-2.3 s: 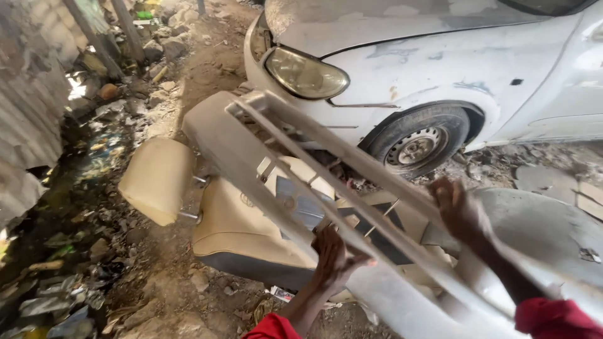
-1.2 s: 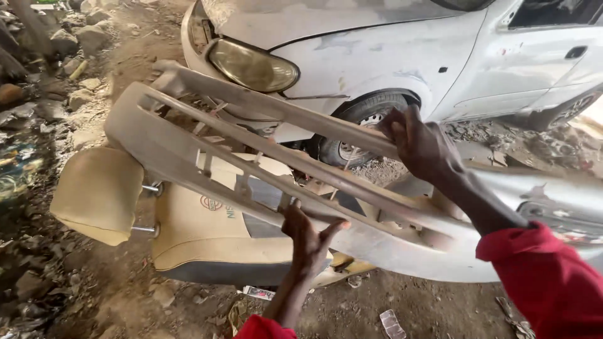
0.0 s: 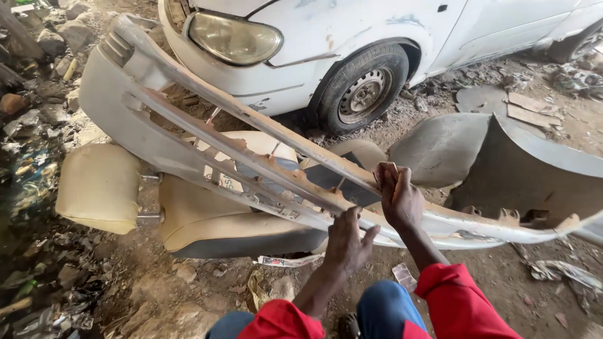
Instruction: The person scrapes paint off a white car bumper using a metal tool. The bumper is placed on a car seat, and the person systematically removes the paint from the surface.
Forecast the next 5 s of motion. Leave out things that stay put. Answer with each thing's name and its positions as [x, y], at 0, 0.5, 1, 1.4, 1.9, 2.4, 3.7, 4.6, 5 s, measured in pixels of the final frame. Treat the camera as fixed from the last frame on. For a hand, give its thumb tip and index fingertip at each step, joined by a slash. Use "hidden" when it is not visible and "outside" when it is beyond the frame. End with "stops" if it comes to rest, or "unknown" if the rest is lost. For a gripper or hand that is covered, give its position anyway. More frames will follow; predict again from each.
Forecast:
white car bumper: [334, 202] [369, 215] [339, 207] [334, 202] [340, 195] [337, 193] stops
small pinkish sandpaper piece: [384, 170] [381, 176] [356, 195] [276, 178] [283, 195] [286, 186] hidden hidden hidden
left hand: [375, 227]/[358, 208] [387, 186]/[372, 170] [342, 199]/[349, 198] [279, 184]/[281, 183] [281, 202]/[279, 196] [297, 202]/[285, 189] [301, 208]/[297, 185] [303, 215]/[305, 193] [305, 213]/[307, 194]
right hand: [388, 177]/[396, 175] [382, 181]/[389, 178] [365, 198]/[372, 181] [372, 175]/[383, 176] [376, 168]/[384, 171] [376, 168]/[383, 172] [379, 167]/[384, 174] [375, 168]/[378, 177] [376, 167]/[376, 173]

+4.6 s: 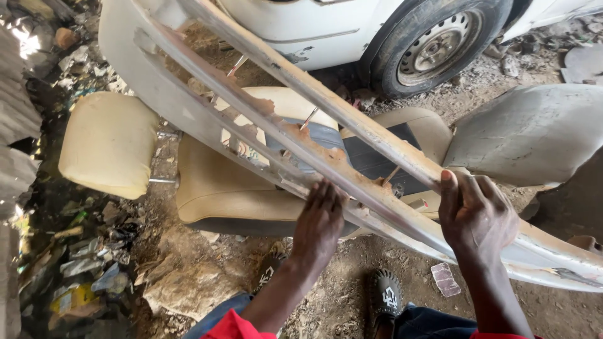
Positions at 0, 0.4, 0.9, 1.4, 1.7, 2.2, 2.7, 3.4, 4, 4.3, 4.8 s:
left hand: [331, 213]/[337, 187] [334, 211]/[340, 188] [316, 203]/[320, 180] [323, 212]/[326, 190] [324, 205]/[327, 184] [335, 211]/[329, 191] [324, 201]/[327, 183] [317, 201]/[315, 174] [319, 217]/[329, 185] [336, 208]/[334, 185] [308, 201]/[307, 172]

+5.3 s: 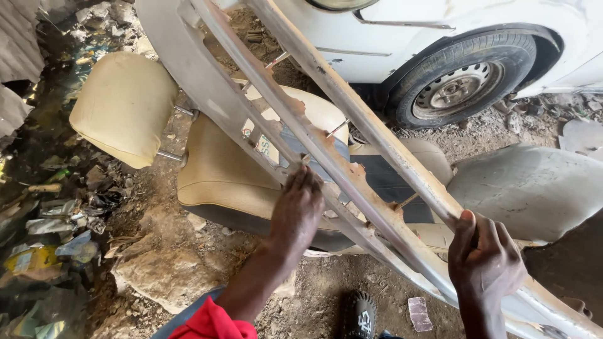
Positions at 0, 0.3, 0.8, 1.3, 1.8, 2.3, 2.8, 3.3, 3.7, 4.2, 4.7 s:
small pinkish sandpaper piece: hidden hidden hidden hidden [312, 164] [311, 163] [311, 163] [312, 162] [297, 160] stops
left hand: [309, 201]/[317, 178] [315, 197]/[324, 181] [311, 197]/[319, 178] [299, 193]/[306, 164] [307, 195]/[320, 178] [307, 193]/[319, 178] [302, 196]/[318, 177] [304, 196]/[318, 173] [294, 179]/[297, 162] [298, 174]/[299, 160] [291, 181]/[294, 148]

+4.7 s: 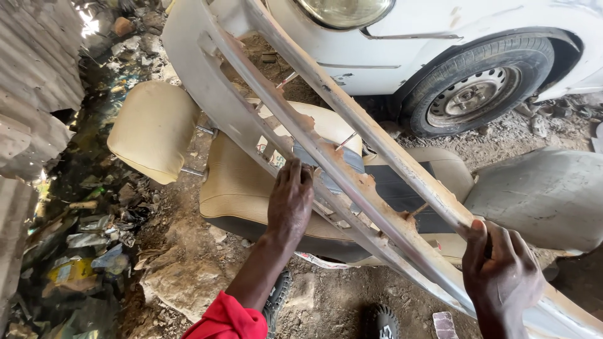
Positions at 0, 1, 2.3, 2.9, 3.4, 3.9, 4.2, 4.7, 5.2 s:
left hand: [302, 193]/[303, 162] [280, 171]/[293, 145] [284, 146]/[286, 141] [298, 180]/[295, 149] [294, 186]/[303, 161] [306, 176]/[303, 161] [324, 208]/[333, 197] [336, 224]/[342, 204] [336, 249]/[365, 221]
right hand: [483, 219]/[478, 233] [484, 227]/[477, 235] stops

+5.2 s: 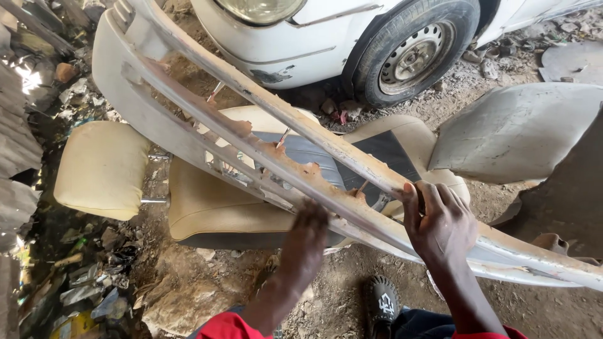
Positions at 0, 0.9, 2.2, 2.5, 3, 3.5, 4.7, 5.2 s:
left hand: [303, 236]/[321, 202] [324, 224]/[340, 194] [344, 223]/[353, 195] [348, 224]/[354, 194] [350, 210]/[354, 190] [343, 208]/[354, 190] [342, 212]/[354, 191] [355, 210]/[353, 193]

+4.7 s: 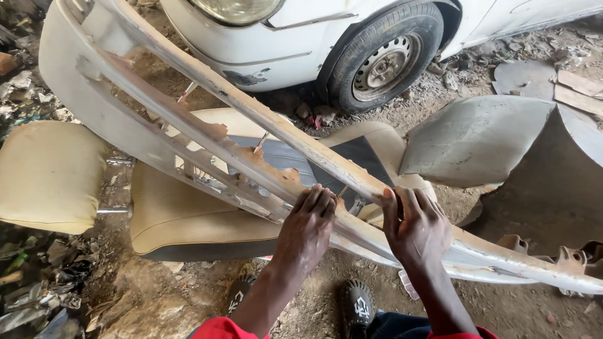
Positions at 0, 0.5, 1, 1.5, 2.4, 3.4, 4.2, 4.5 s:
left hand: [320, 219]/[333, 197] [334, 217]/[332, 200] [326, 224]/[329, 205] [306, 212]/[324, 190] [298, 194]/[294, 182] [307, 206]/[307, 194] [310, 207]/[315, 196] [317, 215]/[331, 198]

